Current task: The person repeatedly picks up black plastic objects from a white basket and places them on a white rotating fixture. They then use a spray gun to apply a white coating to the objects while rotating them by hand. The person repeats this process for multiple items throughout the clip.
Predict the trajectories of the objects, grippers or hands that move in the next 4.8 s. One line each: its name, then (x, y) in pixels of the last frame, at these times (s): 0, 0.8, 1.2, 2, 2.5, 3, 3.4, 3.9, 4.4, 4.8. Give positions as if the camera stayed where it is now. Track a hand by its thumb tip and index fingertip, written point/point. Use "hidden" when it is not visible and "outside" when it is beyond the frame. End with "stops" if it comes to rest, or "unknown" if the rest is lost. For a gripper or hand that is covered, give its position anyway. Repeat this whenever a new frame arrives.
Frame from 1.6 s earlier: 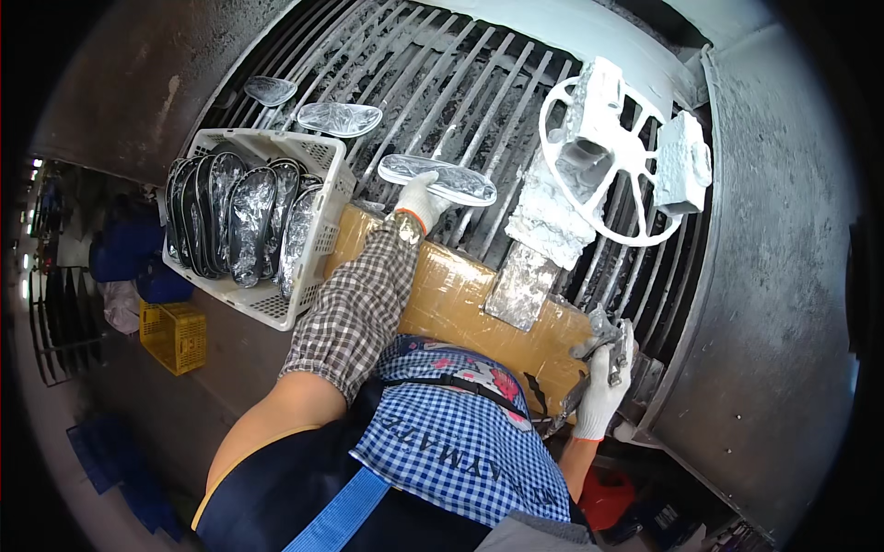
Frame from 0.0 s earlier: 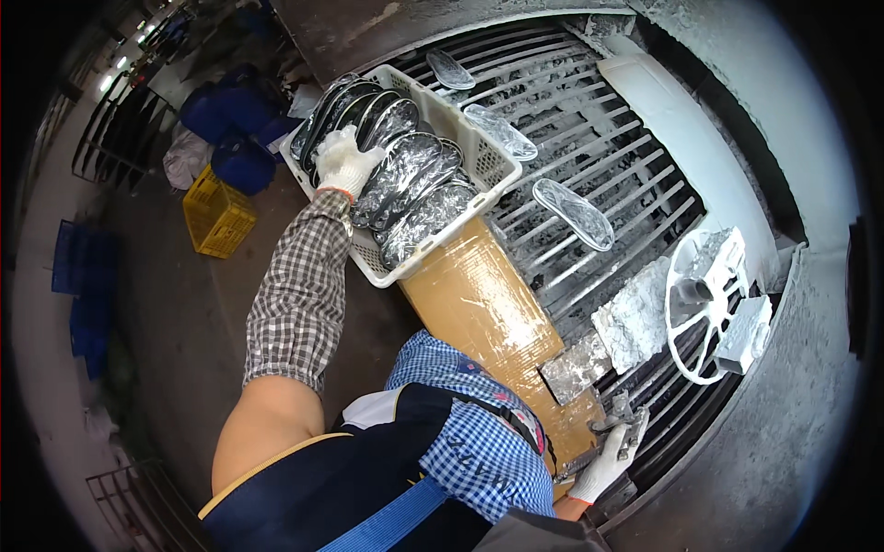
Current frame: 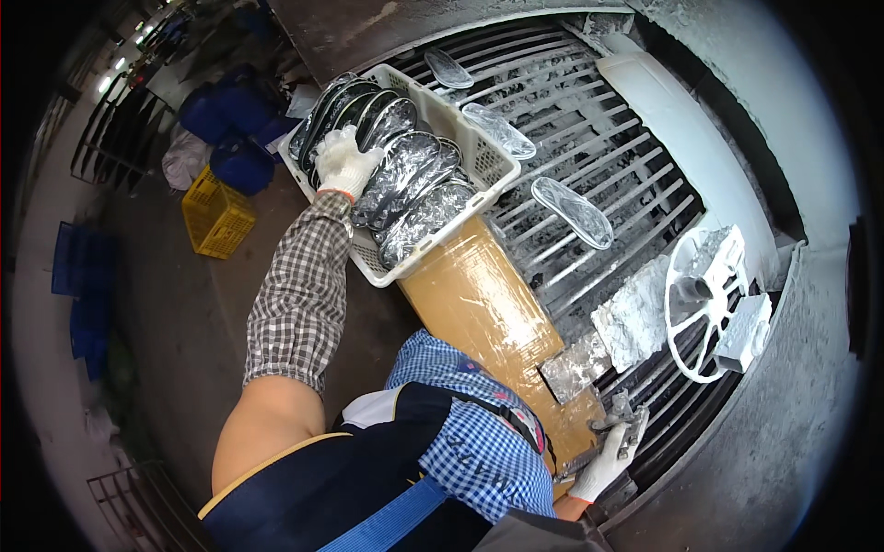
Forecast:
plastic-wrapped shoe sole: (394, 175) (400, 171) (402, 167) (515, 186) (627, 383) (644, 399) (648, 400) (656, 401) (712, 422) (782, 336)
metal spray gun: (623, 420) (618, 423) (619, 424) (626, 427) (609, 424) (603, 412) (632, 429) (616, 418) (589, 416) (595, 423)
left hand: (380, 151)/(351, 127) (371, 216)/(362, 167) (370, 212)/(359, 158) (438, 162)/(446, 135) (596, 343)/(603, 344) (614, 358)/(618, 366) (620, 359)/(622, 364) (628, 359)/(632, 363) (693, 379)/(707, 351) (759, 252)/(765, 238)
right hand: (622, 426)/(645, 411) (616, 426)/(637, 413) (617, 429)/(639, 416) (619, 428)/(644, 417) (593, 426)/(629, 405) (586, 415)/(633, 392) (617, 427)/(659, 414) (600, 418)/(645, 395) (569, 425)/(603, 396) (578, 426)/(608, 403)

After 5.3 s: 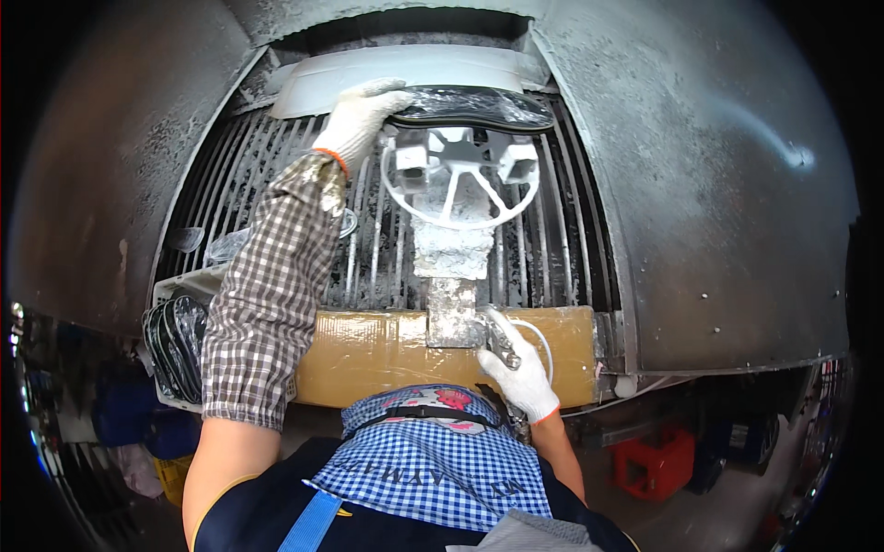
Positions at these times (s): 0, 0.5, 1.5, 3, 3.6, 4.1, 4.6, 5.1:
metal spray gun: (499, 338) (504, 331) (493, 183) (574, 190) (578, 198) (617, 196) (627, 201) (628, 227)
left hand: (405, 95)/(406, 87) (391, 105)/(388, 107) (433, 230)/(451, 222) (432, 226)/(453, 223) (427, 226)/(446, 220) (413, 225)/(430, 224) (382, 213)/(410, 206) (416, 230)/(429, 228)
right hand: (482, 355)/(490, 313) (490, 344)/(500, 303) (492, 199)/(503, 146) (570, 197)/(583, 161) (574, 208)/(588, 172) (616, 203)/(631, 173) (632, 207)/(638, 177) (636, 240)/(637, 204)

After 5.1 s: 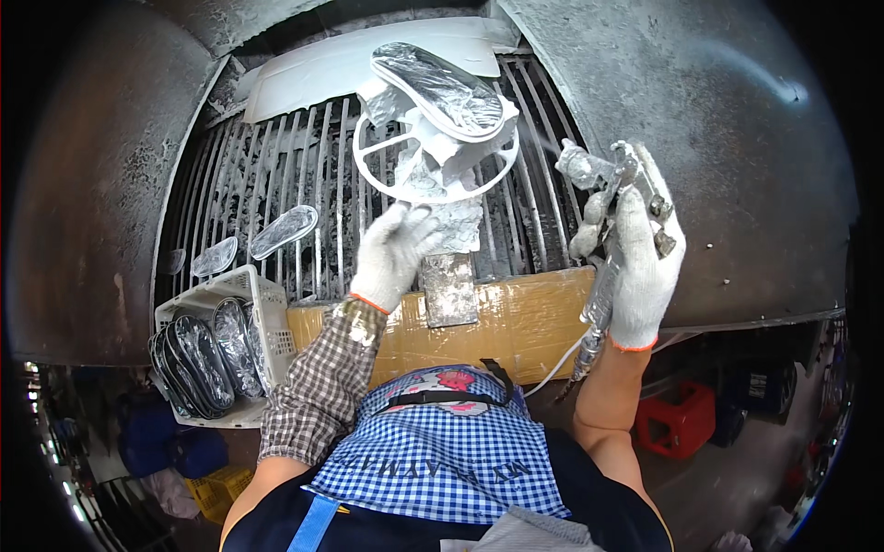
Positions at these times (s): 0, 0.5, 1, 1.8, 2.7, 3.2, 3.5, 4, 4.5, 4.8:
metal spray gun: (613, 179) (576, 183) (550, 170) (573, 151) (525, 157) (583, 155) (614, 163) (617, 194) (598, 196) (574, 189)
left hand: (396, 211)/(410, 206) (392, 210)/(416, 192) (357, 196)/(381, 181) (324, 170)/(340, 166) (413, 213)/(428, 200) (401, 204)/(423, 191) (386, 202)/(412, 186) (348, 195)/(362, 193) (382, 208)/(398, 203) (390, 208)/(416, 192)
right hand: (623, 193)/(622, 153) (590, 197)/(586, 152) (556, 184)/(556, 140) (581, 158)/(581, 122) (526, 179)/(534, 130) (587, 166)/(594, 128) (619, 175)/(628, 142) (630, 211)/(634, 169) (610, 214)/(606, 171) (586, 199)/(587, 156)

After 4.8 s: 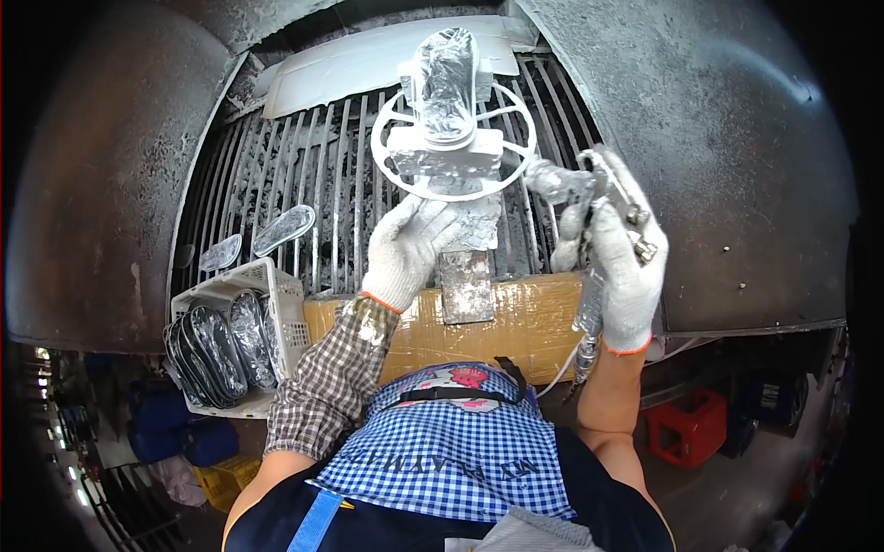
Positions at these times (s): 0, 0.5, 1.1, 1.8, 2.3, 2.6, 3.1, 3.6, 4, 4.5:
plastic-wrapped shoe sole: (446, 84) (446, 84) (446, 84) (446, 84) (448, 82) (452, 83) (278, 127) (353, 242) (350, 218) (350, 218)
metal spray gun: (587, 189) (564, 144) (590, 159) (587, 223) (584, 249) (579, 255) (582, 269) (571, 273) (570, 276) (536, 268)
left hand: (404, 204)/(430, 188) (370, 194)/(394, 182) (344, 171)/(358, 171) (336, 172)/(349, 165) (422, 106)/(430, 104) (477, 97)/(465, 88) (282, 136)/(273, 124) (349, 234)/(353, 228) (378, 234)/(388, 237) (275, 335)/(283, 324)
right hand: (599, 199)/(601, 155) (564, 153)/(564, 119) (585, 175)/(597, 129) (587, 236)/(592, 198) (585, 258)/(592, 226) (576, 263)/(586, 229) (585, 274)/(586, 245) (572, 281)/(572, 253) (571, 280)/(574, 251) (542, 271)/(539, 244)

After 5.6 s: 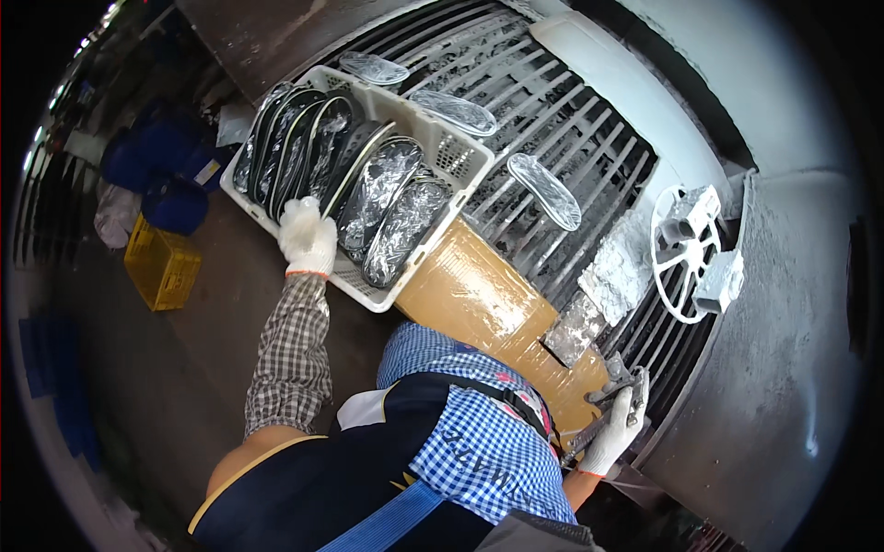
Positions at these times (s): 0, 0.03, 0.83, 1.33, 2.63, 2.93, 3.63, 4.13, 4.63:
plastic-wrapped shoe sole: (323, 155) (324, 153) (541, 200) (609, 276) (683, 374) (682, 380) (722, 353) (765, 270) (756, 266)
metal spray gun: (626, 385) (625, 386) (628, 403) (639, 440) (624, 412) (630, 392) (642, 425) (632, 423) (631, 421)
left hand: (323, 215)/(314, 206) (323, 213)/(314, 203) (485, 188)/(488, 173) (574, 242)/(578, 225) (632, 332)/(668, 335) (631, 337)/(666, 345) (685, 295)/(704, 259) (746, 189)/(746, 181) (739, 199)/(735, 182)
right hand: (629, 389)/(641, 369) (628, 390)/(641, 370) (622, 409)/(637, 392) (631, 444)/(654, 431) (615, 415)/(646, 395) (617, 397)/(658, 370) (638, 419)/(659, 413) (628, 419)/(643, 411) (628, 420)/(645, 410)

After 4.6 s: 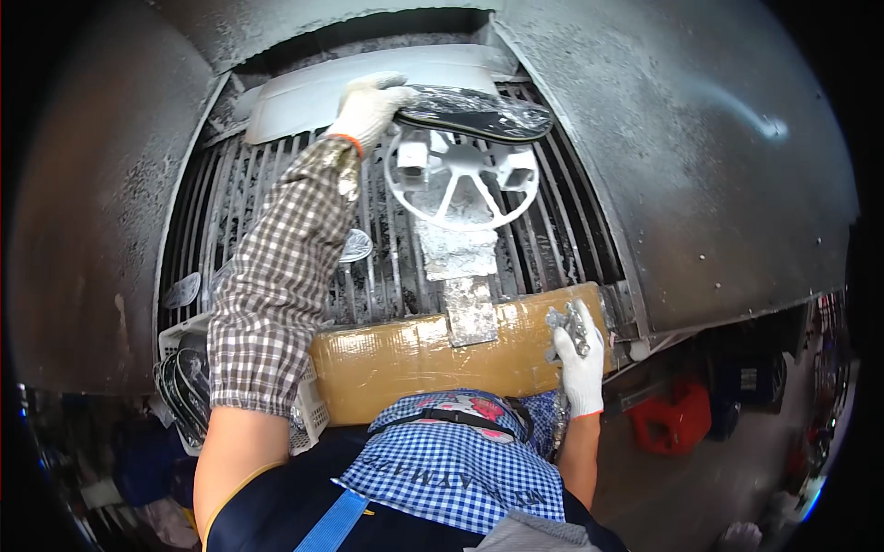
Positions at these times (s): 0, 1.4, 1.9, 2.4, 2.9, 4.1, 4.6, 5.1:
metal spray gun: (569, 326) (487, 191) (518, 180) (548, 184) (582, 194) (636, 214) (627, 232) (609, 228)
left hand: (412, 91)/(406, 81) (448, 227)/(464, 218) (454, 230)/(472, 223) (447, 226)/(468, 227) (437, 226)/(456, 223) (389, 215)/(409, 203) (410, 225)/(423, 220) (414, 229)/(434, 216)
right hand: (560, 331)/(577, 302) (485, 215)/(495, 147) (516, 196)/(532, 149) (545, 199)/(556, 161) (581, 206)/(594, 169) (632, 222)/(642, 191) (629, 247)/(638, 208) (614, 246)/(618, 205)

